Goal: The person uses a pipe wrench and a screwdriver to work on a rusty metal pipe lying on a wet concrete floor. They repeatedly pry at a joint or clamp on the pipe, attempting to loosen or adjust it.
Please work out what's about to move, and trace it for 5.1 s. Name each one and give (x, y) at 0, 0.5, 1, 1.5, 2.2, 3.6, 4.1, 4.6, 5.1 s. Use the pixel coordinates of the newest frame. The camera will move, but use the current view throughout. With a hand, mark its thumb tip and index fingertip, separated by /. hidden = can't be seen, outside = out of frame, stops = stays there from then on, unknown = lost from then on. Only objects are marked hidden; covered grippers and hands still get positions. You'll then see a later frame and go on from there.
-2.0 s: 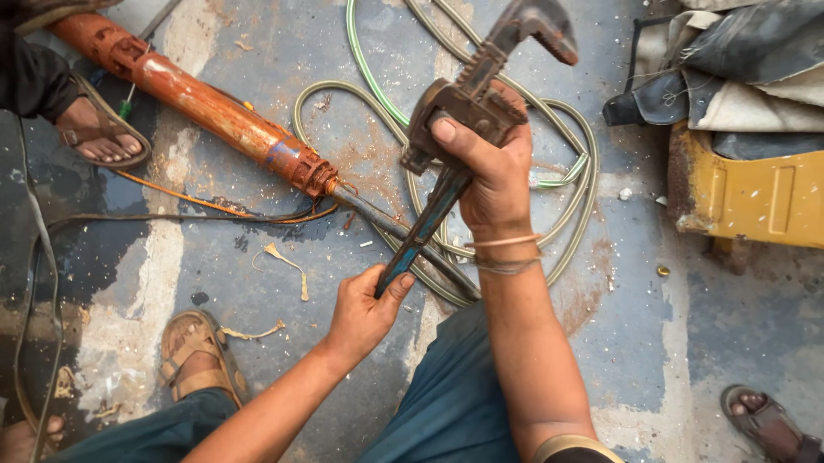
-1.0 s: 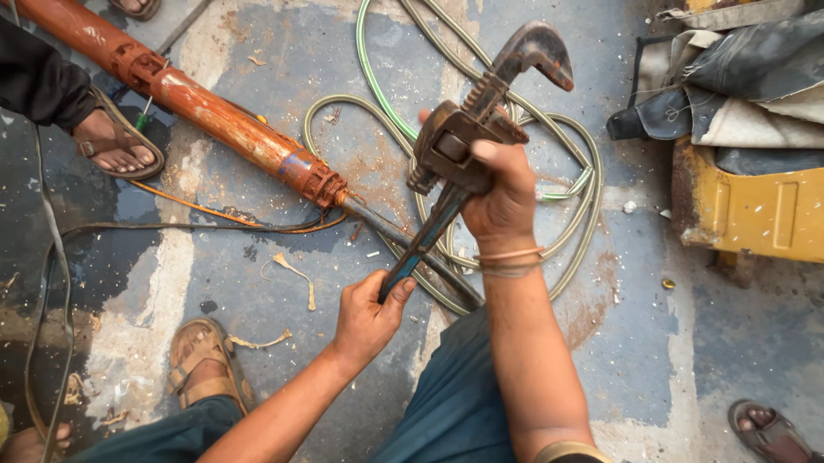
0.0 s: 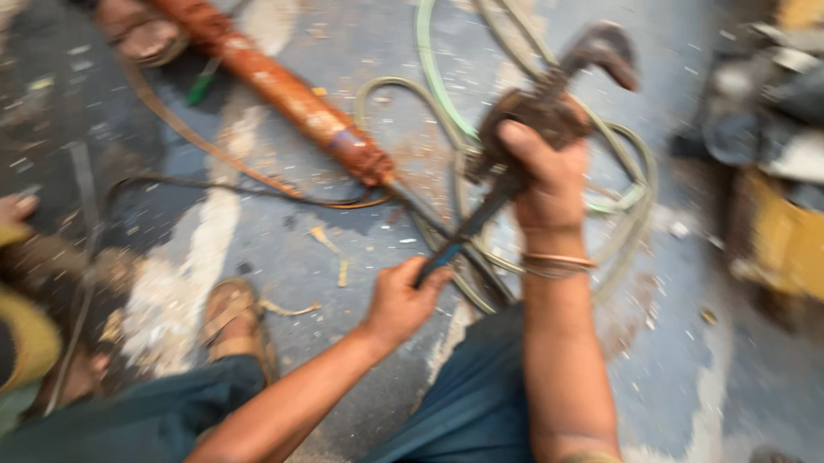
large pipe wrench: (521, 154) (524, 147) (506, 161) (399, 223) (396, 300) hidden hidden hidden hidden
black hose pipe: (457, 244) (457, 244) (457, 244) (439, 191) (571, 300) hidden hidden hidden hidden
left hand: (447, 273)/(437, 278) (448, 265)/(437, 267) (444, 266)/(431, 276) (386, 299)/(381, 314) (340, 306)/(335, 292) unknown
right hand: (522, 133)/(532, 104) (525, 134)/(523, 104) (509, 134)/(505, 110) (441, 193)/(458, 167) (545, 316)/(591, 285) outside outside outside outside

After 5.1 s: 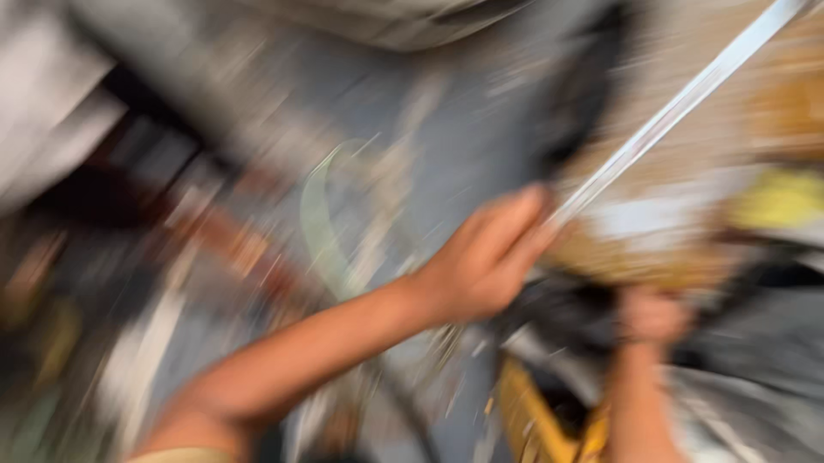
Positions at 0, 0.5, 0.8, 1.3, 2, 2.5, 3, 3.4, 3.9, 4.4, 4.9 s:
silver ring spanner: (669, 116) outside outside (8, 311) (136, 215) (161, 245) (148, 241) (154, 244) (124, 223) (157, 249) (136, 236)
black hose pipe: hidden (345, 407) (321, 415) (443, 381) stops
left hand: (543, 242)/(536, 245) outside outside (22, 343)/(19, 343) (127, 257)/(124, 250) (160, 214)/(176, 188) (159, 218)/(176, 197) (162, 217)/(176, 199) (160, 213)/(177, 186) (163, 213)/(180, 185) (165, 217)/(176, 200)
right hand: (643, 257)/(654, 270) outside outside (115, 400)/(131, 393) (161, 228)/(157, 227) (171, 248)/(178, 253) (166, 238)/(178, 238) (168, 247)/(177, 249) (141, 248)/(150, 242) (170, 265)/(174, 262) (151, 239)/(167, 235)

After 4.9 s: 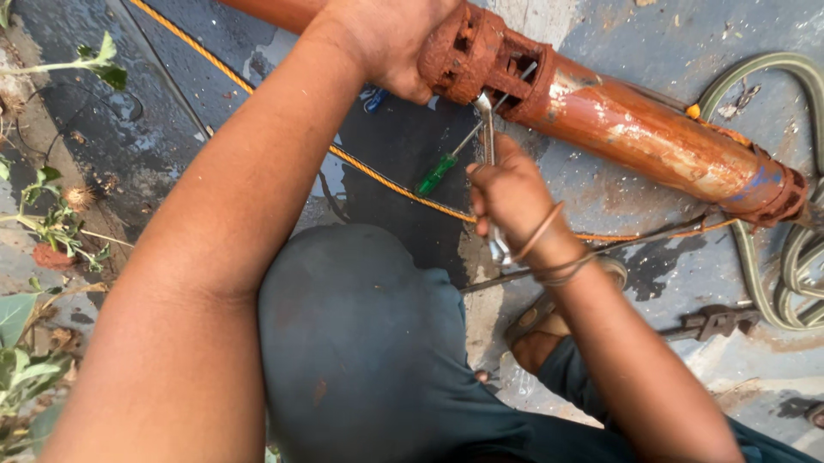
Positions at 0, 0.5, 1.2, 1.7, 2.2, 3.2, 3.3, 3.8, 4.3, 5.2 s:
silver ring spanner: (492, 177) (486, 175) (472, 184) (468, 193) (463, 191) (451, 148) (458, 148) (475, 169) (528, 148) (469, 151)
rusty orange pump pipe: (538, 85) (538, 85) (523, 93) (529, 86) (519, 98) (521, 94) (521, 92) (518, 89) stops
left hand: (431, 91)/(446, 33) (421, 92)/outside (452, 124)/(530, 53) (452, 125)/(482, 121) (453, 122)/(466, 117) (431, 103)/(485, 15) (430, 100)/(456, 16) (434, 104)/(464, 15) (447, 107)/(462, 38) (444, 104)/(471, 31)
right hand: (470, 165)/(472, 139) (472, 170)/(477, 159) (459, 157)/(474, 121) (455, 172)/(462, 143) (398, 291)/(419, 278) (447, 148)/(455, 154) (454, 155)/(461, 156) (463, 177)/(469, 160) (493, 133)/(510, 158) (462, 152)/(467, 141)

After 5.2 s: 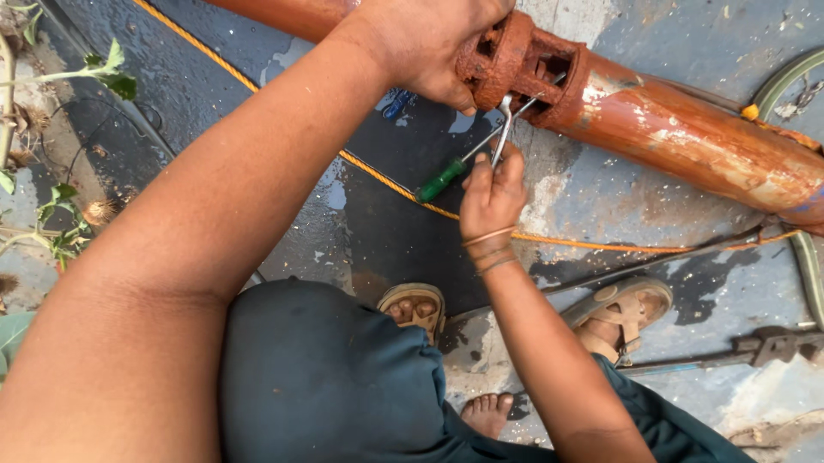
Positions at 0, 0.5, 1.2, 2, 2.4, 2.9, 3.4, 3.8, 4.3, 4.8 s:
silver ring spanner: (494, 157) (529, 187) (577, 164) (497, 161) (497, 153) (482, 157) (505, 159) (526, 190) (515, 187) (482, 165)
rusty orange pump pipe: (554, 80) (554, 81) (555, 75) (548, 84) (548, 84) (515, 85) (528, 85) (541, 77) stops
left hand: (468, 107)/(497, 29) (469, 109)/(496, 35) (473, 112)/(493, 36) (464, 111)/(491, 18) (463, 112)/(503, 3) (444, 118)/(482, 11) (452, 119)/(489, 12) (461, 109)/(496, 2) (462, 108)/(499, 0) (467, 113)/(508, 3)
right hand: (486, 159)/(492, 146) (514, 166)/(512, 160) (533, 140)/(544, 159) (488, 160)/(509, 137) (483, 159)/(504, 138) (463, 148)/(472, 142) (486, 158)/(493, 139) (513, 141)/(504, 159) (504, 141)/(499, 157) (484, 136)/(488, 153)

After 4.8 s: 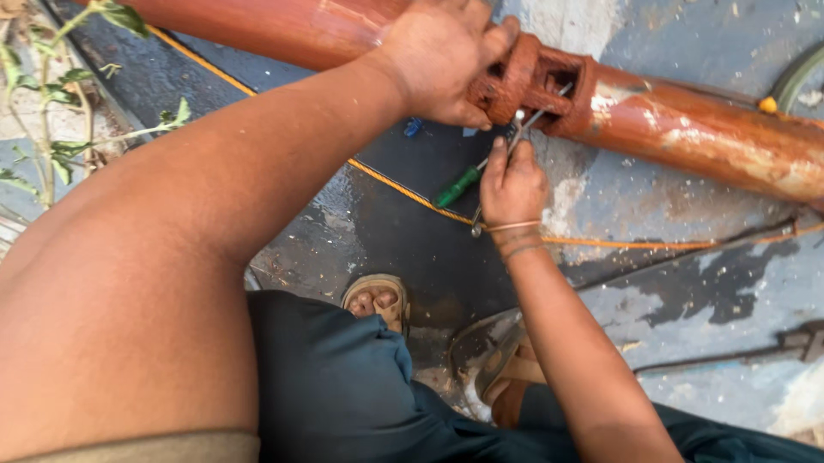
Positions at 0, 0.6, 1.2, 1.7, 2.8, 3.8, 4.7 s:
silver ring spanner: (498, 172) (500, 284) (500, 284) (500, 284) (525, 195) (508, 167) (522, 186)
left hand: (481, 125)/(513, 21) (481, 118)/(513, 15) (481, 117)/(514, 15) (491, 111)/(518, 12) (485, 119)/(516, 13) stops
right hand: (500, 144)/(505, 160) (532, 106)/(519, 125) (527, 104)/(519, 116) (530, 83)/(525, 93) (521, 195)/(522, 190) (511, 143)/(522, 149) (514, 153)/(520, 153)

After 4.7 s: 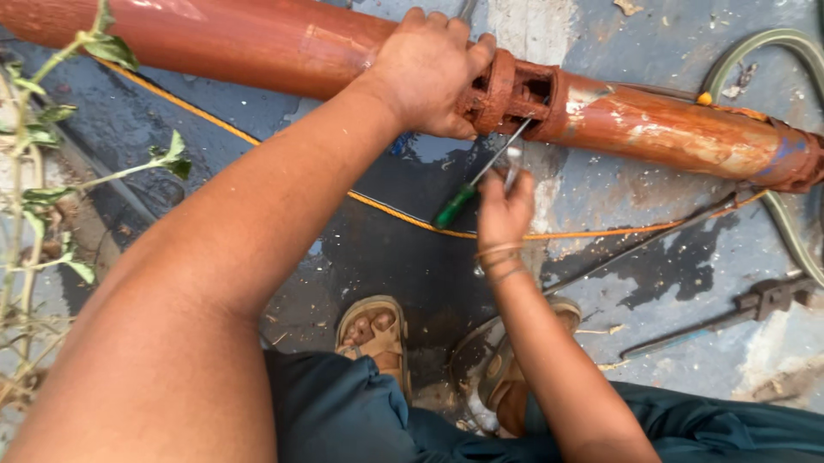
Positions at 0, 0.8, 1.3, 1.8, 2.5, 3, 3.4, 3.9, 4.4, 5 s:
silver ring spanner: (502, 193) (526, 207) (495, 176) (470, 241) stops
right hand: (488, 163)/(493, 162) (504, 154)/(504, 166) (493, 160)/(505, 151) (511, 123)/(506, 138) (508, 117)/(500, 124) (510, 118)/(500, 126) (510, 117)/(503, 129) (511, 115)/(502, 125) (502, 111)/(503, 119) (500, 110)/(496, 118)

